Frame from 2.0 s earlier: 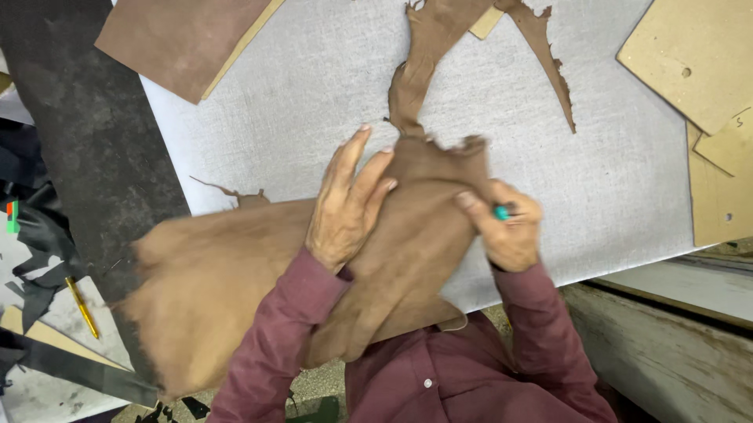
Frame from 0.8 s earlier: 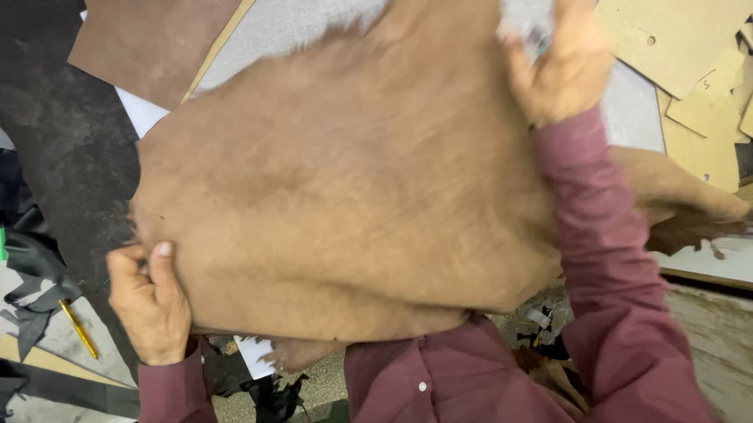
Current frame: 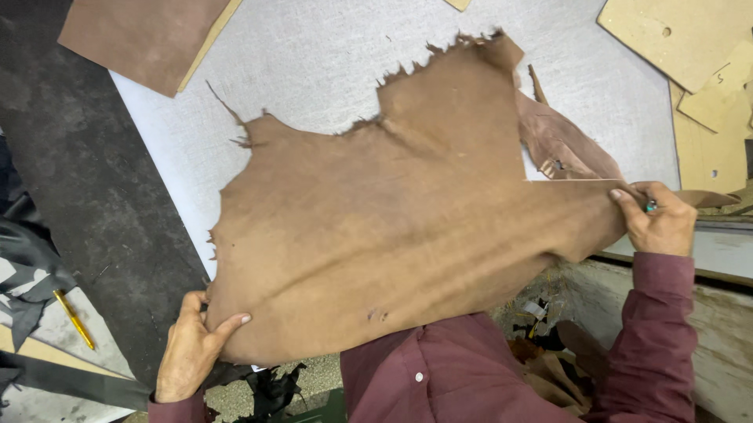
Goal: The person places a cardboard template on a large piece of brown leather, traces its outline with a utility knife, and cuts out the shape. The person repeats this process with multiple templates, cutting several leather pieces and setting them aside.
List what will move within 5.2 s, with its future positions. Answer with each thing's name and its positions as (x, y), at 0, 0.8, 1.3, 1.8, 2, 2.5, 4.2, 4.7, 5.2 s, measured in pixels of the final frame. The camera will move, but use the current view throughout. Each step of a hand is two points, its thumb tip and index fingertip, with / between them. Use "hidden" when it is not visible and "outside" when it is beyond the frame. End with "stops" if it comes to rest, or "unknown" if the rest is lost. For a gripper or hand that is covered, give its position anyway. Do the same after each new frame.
large brown leather hide: (382, 223) (377, 223) (395, 216) (399, 211) (402, 208) (398, 217) (414, 213) (419, 254) (419, 254)
teal utility knife: (648, 204) (525, 90) (568, 90) (576, 152) (598, 130) (702, 20) (597, 56) (589, 114) (581, 168)
left hand: (247, 316)/(211, 299) (466, 208)/(403, 160) (552, 202)/(509, 133) (310, 214)/(239, 202) (334, 212)/(257, 198) (576, 210)/(534, 144) (505, 299)/(514, 261) (479, 301)/(477, 266) (362, 245)/(301, 232)
right hand: (613, 191)/(625, 190) (504, 90)/(528, 78) (539, 96)/(555, 65) (548, 150)/(568, 137) (576, 125)/(587, 126) (679, 25)/outside (566, 51)/(587, 21) unknown

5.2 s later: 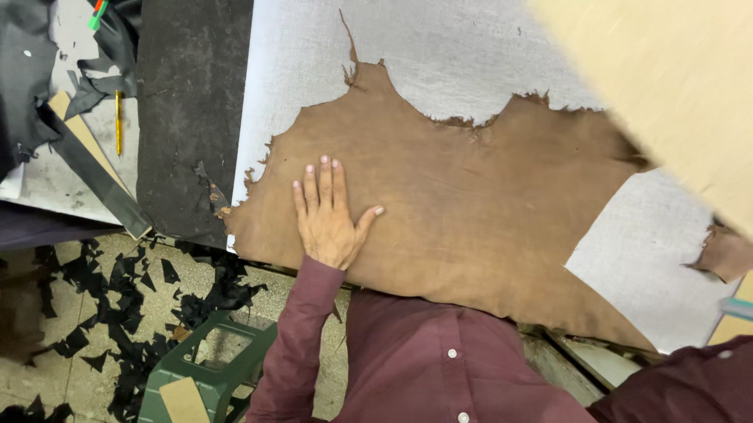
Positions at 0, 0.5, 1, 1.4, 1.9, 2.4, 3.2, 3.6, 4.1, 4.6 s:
teal utility knife: (623, 265) (584, 307) (565, 290) (572, 289) (569, 286) (556, 287) (559, 294) (548, 291) (548, 298) (570, 306)
long curved cardboard template: hidden (457, 200) (439, 190) (439, 191) (438, 192) (435, 194) (429, 194) (428, 195) (429, 197) (434, 198)
left hand: (379, 209)/(335, 165) (293, 177)/(296, 164) (313, 173)/(313, 162) (312, 165)/(311, 157) (306, 164)/(310, 155) (308, 170)/(307, 160) stops

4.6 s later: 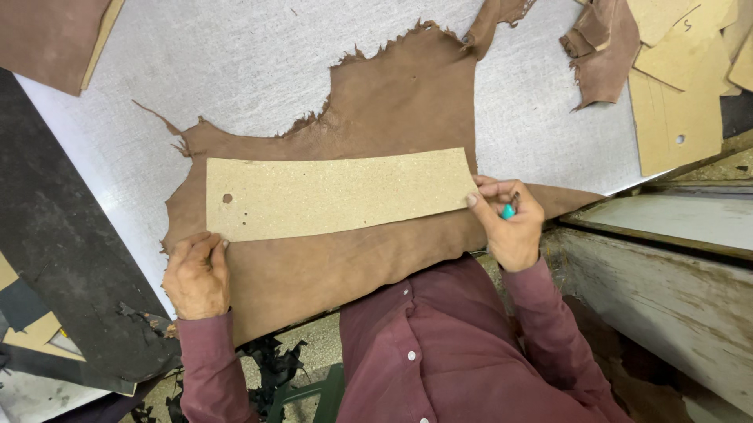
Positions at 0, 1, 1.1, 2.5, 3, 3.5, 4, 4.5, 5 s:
long curved cardboard template: (341, 194) (338, 193) (337, 192) (334, 190) (389, 183) (332, 191) (433, 188) (335, 188) (335, 188)
left hand: (221, 242)/(216, 236) (213, 244)/(209, 240) (210, 246)/(205, 241) (220, 238)/(216, 230) (386, 289)/(380, 276) (217, 237)/(207, 225) (467, 313)/(468, 302) (217, 238)/(213, 227) (221, 239)/(218, 229)
right hand: (470, 200)/(476, 194) (469, 208)/(472, 199) (480, 198)/(481, 184) (491, 198)/(480, 182) (490, 194)/(482, 177) (490, 196)/(480, 180) (487, 205)/(493, 185) (494, 200)/(481, 180) (495, 199)/(481, 181)

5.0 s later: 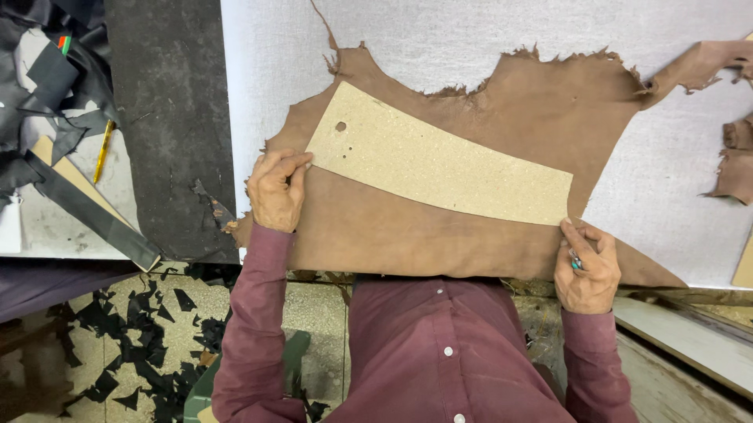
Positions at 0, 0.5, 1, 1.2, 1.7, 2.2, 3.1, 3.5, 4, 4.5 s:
teal utility knife: (574, 261) (566, 260) (595, 269) (642, 261) (645, 270) (375, 191) (312, 247) (366, 206) (324, 179) (322, 174)
left hand: (303, 165)/(306, 154) (294, 165)/(299, 154) (283, 166)/(288, 156) (284, 169)/(281, 158) (290, 165)/(284, 153) (328, 137)/(354, 110) (327, 147)/(390, 101) (346, 121)/(407, 117) (354, 130)/(418, 124) (349, 130)/(412, 128)
right hand: (567, 244)/(564, 222) (562, 248)/(559, 221) (588, 252)/(601, 232) (628, 264)/(649, 245) (634, 266)/(649, 253) (395, 212)/(383, 189) (318, 267)/(310, 242) (378, 226)/(365, 200) (325, 196)/(312, 163) (322, 196)/(313, 162)

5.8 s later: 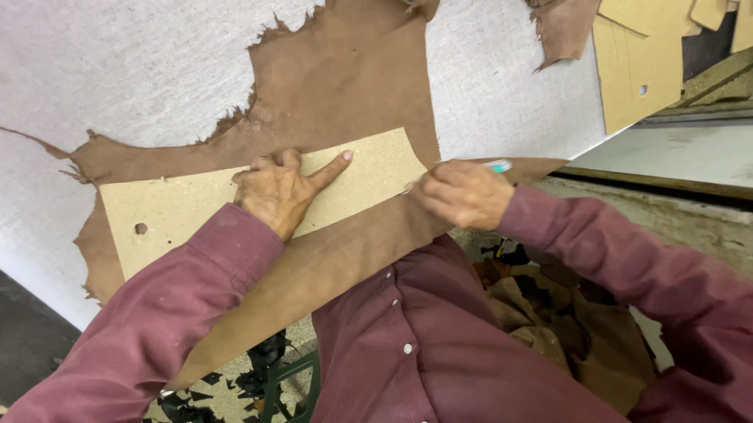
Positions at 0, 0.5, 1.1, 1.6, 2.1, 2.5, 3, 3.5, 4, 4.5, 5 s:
teal utility knife: (482, 170) (453, 164) (413, 136) (432, 174) (450, 209) (341, 156) (146, 165) (321, 138) (493, 111) (292, 163) (174, 164)
left hand: (294, 188)/(346, 157) (323, 193)/(354, 149) (359, 187)/(389, 139) (356, 177)/(388, 138) (357, 183)/(387, 137) (273, 209)/(191, 187) (298, 211)/(196, 191) (290, 219)/(182, 201) (279, 228)/(169, 206) (303, 216)/(228, 200) (314, 211)/(269, 199)
right hand: (427, 196)/(410, 182) (454, 172)/(454, 153) (422, 157)/(420, 137) (446, 202)/(441, 171) (444, 212)/(447, 193) (333, 160)/(324, 144) (187, 173)/(147, 156) (350, 162)/(307, 145) (473, 127)/(437, 112) (321, 164)/(291, 160) (200, 233)/(170, 244)

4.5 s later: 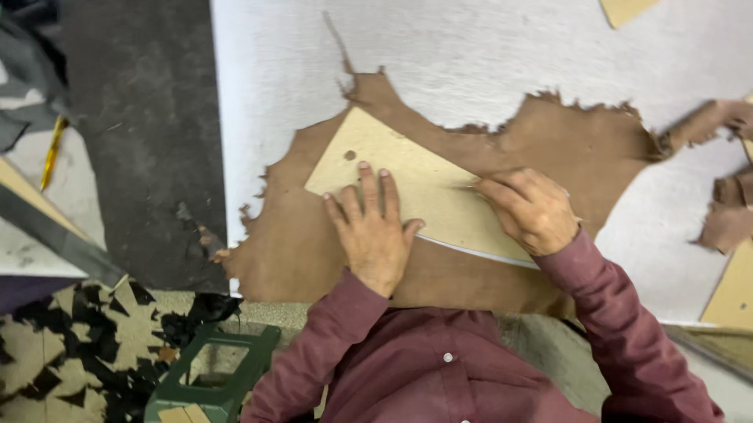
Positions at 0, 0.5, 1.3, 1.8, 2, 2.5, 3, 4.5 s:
large brown leather hide: (447, 270) (447, 270) (447, 270) (397, 276) (405, 276) (440, 275) (440, 275) (406, 280)
teal utility knife: (473, 184) (381, 123) (502, 197) (507, 224) (556, 206) (693, 232) (676, 231) (587, 318)
long curved cardboard template: (435, 202) (435, 202) (435, 202) (436, 198) (444, 186) (642, 140) (599, 128) hidden
curved brown leather panel: hidden hidden hidden hidden (415, 217) (439, 207) (345, 163) outside
left hand: (421, 224)/(382, 173) (435, 226)/(408, 194) (379, 203)/(351, 163) (266, 216)/(256, 218) (283, 224)/(260, 212) (336, 173)/(316, 171) (257, 118)/(255, 108) (263, 246)/(225, 205)
right hand: (491, 200)/(480, 183) (349, 183)/(321, 176) (478, 183)/(485, 142) (474, 236)/(506, 183) (521, 203)/(537, 190) (667, 208)/(671, 207) (626, 209)/(629, 201) (570, 290)/(603, 287)

